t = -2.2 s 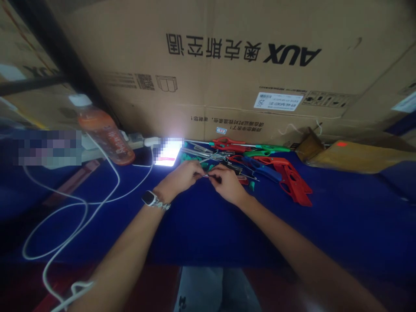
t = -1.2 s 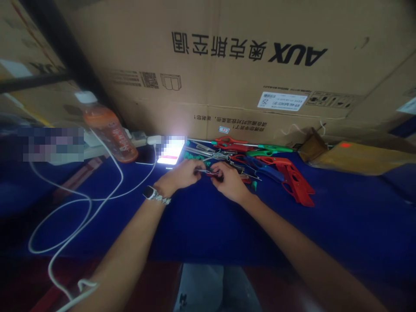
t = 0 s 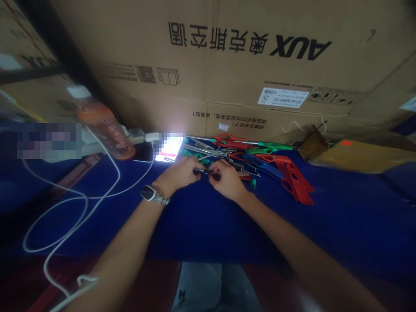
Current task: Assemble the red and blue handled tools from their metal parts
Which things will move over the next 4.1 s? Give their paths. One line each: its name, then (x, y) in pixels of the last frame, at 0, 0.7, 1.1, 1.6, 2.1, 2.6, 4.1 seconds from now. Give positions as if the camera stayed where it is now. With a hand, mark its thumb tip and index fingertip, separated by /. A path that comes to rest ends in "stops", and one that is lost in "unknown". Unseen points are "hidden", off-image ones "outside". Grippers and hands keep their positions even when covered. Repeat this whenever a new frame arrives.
thin metal tube with wires: (202, 171) (202, 171) (202, 172) (192, 170) (203, 169) (202, 171) (198, 171)
left hand: (198, 174)/(205, 173) (202, 173)/(206, 175) (203, 174)/(207, 177) (204, 177)/(209, 171) (199, 173)/(204, 172) (197, 171)/(203, 172) (207, 174)/(211, 174)

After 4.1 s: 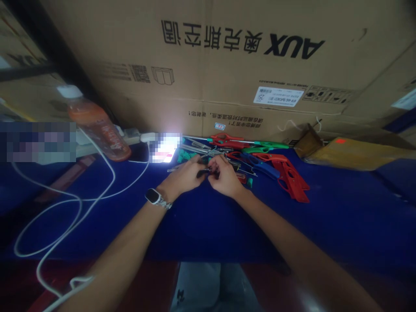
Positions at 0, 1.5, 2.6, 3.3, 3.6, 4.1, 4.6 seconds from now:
red handle shell with metal internals: (241, 178) hidden hidden hidden hidden hidden (222, 174)
right hand: (213, 176)/(209, 169) (217, 175)/(219, 175) (212, 176)/(205, 172) (211, 176)/(203, 173) (212, 176)/(205, 168) (213, 176)/(208, 164) (214, 176)/(208, 162)

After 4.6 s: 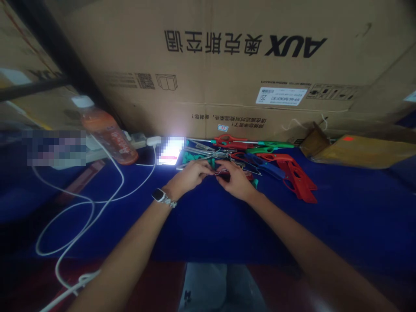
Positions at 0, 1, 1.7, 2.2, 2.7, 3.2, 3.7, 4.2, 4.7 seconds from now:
thin metal tube with wires: (196, 172) (196, 173) (194, 174) (198, 172) (199, 171) (202, 172) (210, 172) stops
red handle shell with metal internals: (226, 175) (225, 175) (246, 173) stops
red plastic handle cover: (297, 175) (297, 175) (297, 175) (297, 175) (297, 175) (297, 175) (304, 177) (301, 174) (300, 164)
left hand: (209, 173)/(216, 176) (206, 173)/(217, 172) (206, 177)/(213, 175) (212, 177)/(219, 174) (212, 177)/(219, 172) (214, 175)/(221, 168) (294, 190)/(298, 191) (288, 188)/(290, 187) (303, 181)/(302, 180)
right hand: (218, 177)/(212, 163) (217, 176)/(214, 162) (233, 168)/(224, 160) (269, 170)/(263, 169) (277, 176)/(270, 172) (303, 185)/(296, 180) (306, 193)/(324, 191) (298, 193)/(304, 194) (322, 187)/(317, 187)

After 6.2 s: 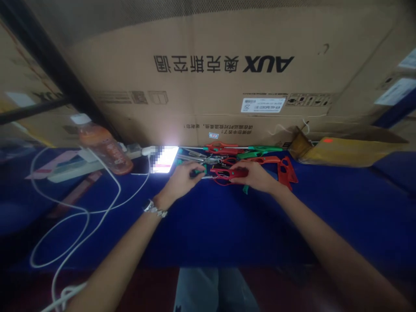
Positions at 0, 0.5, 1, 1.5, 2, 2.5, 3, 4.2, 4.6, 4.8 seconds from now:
red plastic handle cover: (230, 172) (227, 174) (224, 177) (222, 177) (219, 177) (220, 174) (222, 179) (222, 183) stops
small green plastic piece: (246, 189) (246, 189) (245, 192) (244, 194) (243, 197) (252, 217) stops
left hand: (203, 172)/(205, 172) (206, 178)/(209, 176) (204, 177)/(209, 179) (205, 179)/(207, 182) (205, 182)/(207, 183) (206, 182)/(207, 181) (206, 182)/(207, 181) (207, 184)/(206, 183) (205, 185)/(203, 185) (204, 185)/(203, 185)
right hand: (230, 180)/(229, 171) (228, 182)/(226, 170) (227, 183)/(223, 172) (224, 183)/(221, 174) (222, 184)/(218, 173) (221, 182)/(218, 170) (227, 185)/(221, 175) (228, 190)/(220, 181) stops

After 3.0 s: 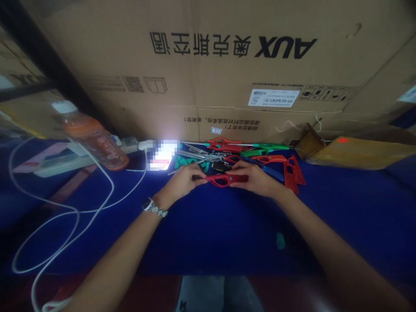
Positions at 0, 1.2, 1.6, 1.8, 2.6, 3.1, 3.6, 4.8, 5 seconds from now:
red plastic handle cover: (226, 179) (226, 184) (226, 184) (225, 184) (224, 184) (223, 185) stops
right hand: (231, 185)/(224, 174) (231, 191)/(223, 180) (230, 191)/(222, 180) (229, 190)/(221, 179) (228, 189)/(220, 179) (222, 192)/(216, 179) (221, 191)/(215, 181) stops

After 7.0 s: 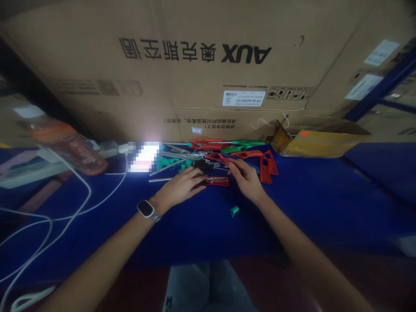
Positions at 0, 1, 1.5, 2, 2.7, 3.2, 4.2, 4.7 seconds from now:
red handle shell with metal internals: (217, 181) (211, 183) (203, 182) (200, 181) (200, 184) stops
red plastic handle cover: (228, 162) (214, 175) (206, 173) (201, 178) (200, 181) stops
left hand: (206, 186)/(210, 179) (205, 188)/(208, 170) (190, 184)/(189, 158) (181, 179)/(189, 172) (183, 179)/(188, 179) (182, 180)/(186, 180) (179, 185)/(184, 181) (188, 183)/(189, 182)
right hand: (229, 165)/(224, 160) (212, 183)/(210, 173) (205, 177)/(203, 169) (197, 183)/(196, 175) (196, 187)/(193, 178) stops

